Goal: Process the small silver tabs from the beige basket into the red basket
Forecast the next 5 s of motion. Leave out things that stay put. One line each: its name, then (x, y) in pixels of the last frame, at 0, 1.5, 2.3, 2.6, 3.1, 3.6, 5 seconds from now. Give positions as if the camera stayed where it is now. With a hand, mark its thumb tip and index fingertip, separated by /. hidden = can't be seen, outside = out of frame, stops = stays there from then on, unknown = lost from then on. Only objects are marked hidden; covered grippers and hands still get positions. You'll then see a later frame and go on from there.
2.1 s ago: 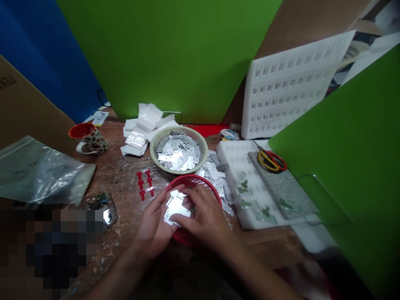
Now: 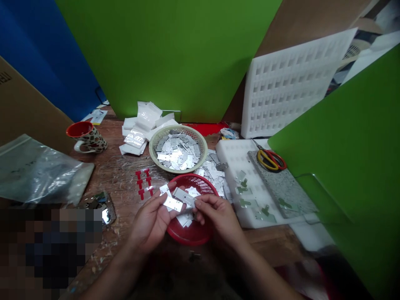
small silver tab: hidden (181, 208) (188, 198) (199, 193) hidden hidden hidden
small silver tab: hidden hidden (172, 200) (170, 197) (183, 212) (186, 201) (184, 196)
left hand: (169, 194)/(172, 181) (176, 196)/(176, 181) (176, 197)/(176, 181) (166, 189)/(176, 182) (183, 204)/(191, 202) (178, 198)/(177, 204) (177, 194)/(176, 187)
right hand: (195, 201)/(194, 204) (192, 213)/(184, 206) (199, 196)/(199, 208) (208, 193)/(208, 197) (189, 202)/(185, 196) (197, 195)/(199, 201) (196, 195)/(199, 192)

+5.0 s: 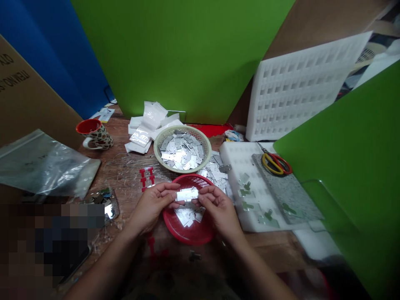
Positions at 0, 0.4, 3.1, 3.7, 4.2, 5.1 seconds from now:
small silver tab: (187, 195) (211, 180) hidden hidden hidden hidden
handful of silver tabs: hidden hidden (194, 145) (190, 187) (188, 218) (173, 208)
left hand: (180, 193)/(179, 186) (177, 190)/(176, 185) (169, 190)/(185, 202) (185, 175)/(191, 168) (193, 205)/(199, 206) (176, 198)/(178, 185)
right hand: (199, 195)/(202, 193) (223, 179)/(226, 178) (191, 145)/(194, 142) (189, 177)/(185, 168) (183, 185)/(184, 185) (226, 167)/(224, 170)

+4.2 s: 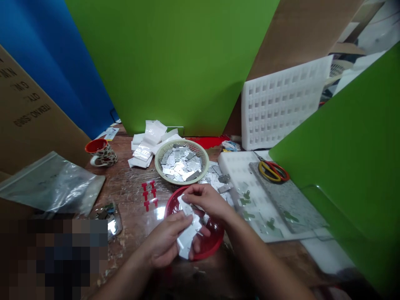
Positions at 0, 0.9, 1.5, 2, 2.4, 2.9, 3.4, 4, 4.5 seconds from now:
handful of silver tabs: (188, 229) (175, 220) (180, 214) (178, 212) (176, 210) (175, 210) (172, 205) (174, 205) (168, 206)
small silver tab: hidden hidden hidden (186, 203) (186, 205) (186, 205) (185, 211) (187, 216) hidden
left hand: (193, 215)/(199, 217) (176, 210)/(179, 197) (182, 206)/(180, 189) (182, 206)/(179, 189) (180, 204)/(179, 190) (181, 204)/(178, 188) (179, 205)/(176, 189) (182, 205)/(177, 189) (171, 202)/(169, 187)
right hand: (183, 196)/(184, 197) (222, 177)/(222, 180) (182, 209)/(188, 213) (192, 201)/(194, 209) (193, 204)/(193, 208) (192, 208)/(193, 210) (203, 214)/(194, 209) (197, 204)/(199, 202) (206, 198)/(206, 196)

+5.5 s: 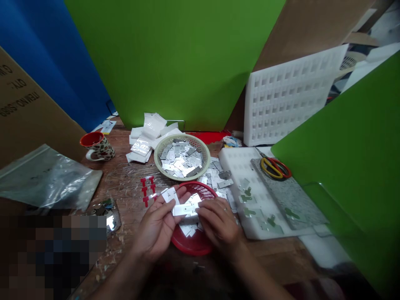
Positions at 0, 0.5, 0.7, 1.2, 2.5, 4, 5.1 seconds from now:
left hand: (177, 199)/(174, 183) (178, 199)/(174, 183) (178, 199)/(174, 183) (176, 197)/(175, 183) (173, 195)/(180, 186) (157, 188)/(170, 186) (160, 187)/(167, 184)
right hand: (204, 214)/(195, 211) (204, 214)/(197, 210) (203, 214)/(197, 211) (208, 213)/(202, 212) (208, 193)/(209, 197) (195, 166)/(193, 161) (185, 169)/(188, 162)

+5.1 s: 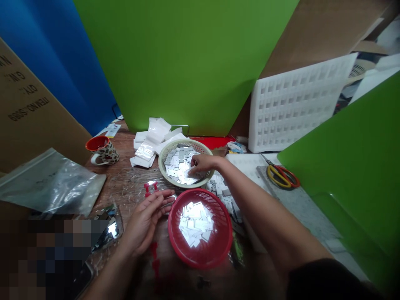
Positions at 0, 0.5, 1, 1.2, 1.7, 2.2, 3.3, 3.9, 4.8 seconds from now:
handful of silver tabs: hidden hidden hidden hidden hidden (191, 164) (188, 219) (193, 222) (193, 225)
left hand: (165, 195)/(172, 192) (166, 196)/(173, 194) (171, 197)/(177, 194) (173, 198)/(179, 195) (174, 199)/(180, 196) (179, 200)/(185, 197) (176, 200)/(189, 193) (186, 205)/(190, 195) (184, 202)/(188, 194)
right hand: (189, 176)/(192, 168) (195, 185)/(192, 177) (198, 184)/(193, 181) (200, 182)/(193, 182) (201, 181)/(189, 179) (196, 169)/(191, 167) (193, 235)/(196, 234) (209, 239)/(203, 239) (216, 217)/(207, 208)

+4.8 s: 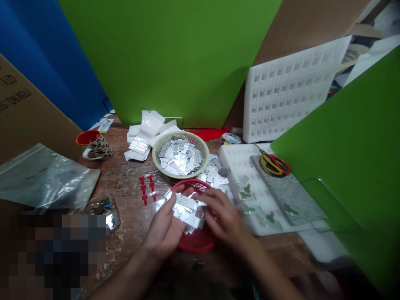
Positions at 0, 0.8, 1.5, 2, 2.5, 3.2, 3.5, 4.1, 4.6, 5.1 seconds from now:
handful of silver tabs: (186, 212) (175, 212) (180, 215) (179, 212) (181, 217) (179, 217) (175, 212) (179, 212) (172, 207) (168, 202)
small silver tab: (189, 202) (199, 194) hidden hidden hidden hidden hidden hidden hidden hidden
small silver tab: hidden hidden (185, 201) (196, 197) hidden hidden hidden hidden hidden hidden
left hand: (177, 192)/(182, 184) (166, 194)/(173, 185) (173, 194)/(176, 184) (174, 198)/(175, 184) (181, 212)/(179, 184) (179, 209)/(176, 182) (174, 205)/(172, 182) (178, 202)/(177, 182) (172, 199)/(172, 181) (173, 196)/(173, 180)
right hand: (208, 205)/(200, 196) (208, 194)/(209, 189) (199, 205)/(195, 204) (212, 204)/(205, 199) (186, 210)/(188, 205) (203, 217)/(199, 216) (207, 210)/(202, 206) (194, 204)/(192, 212) (200, 199)/(200, 213) (193, 217)/(184, 212)

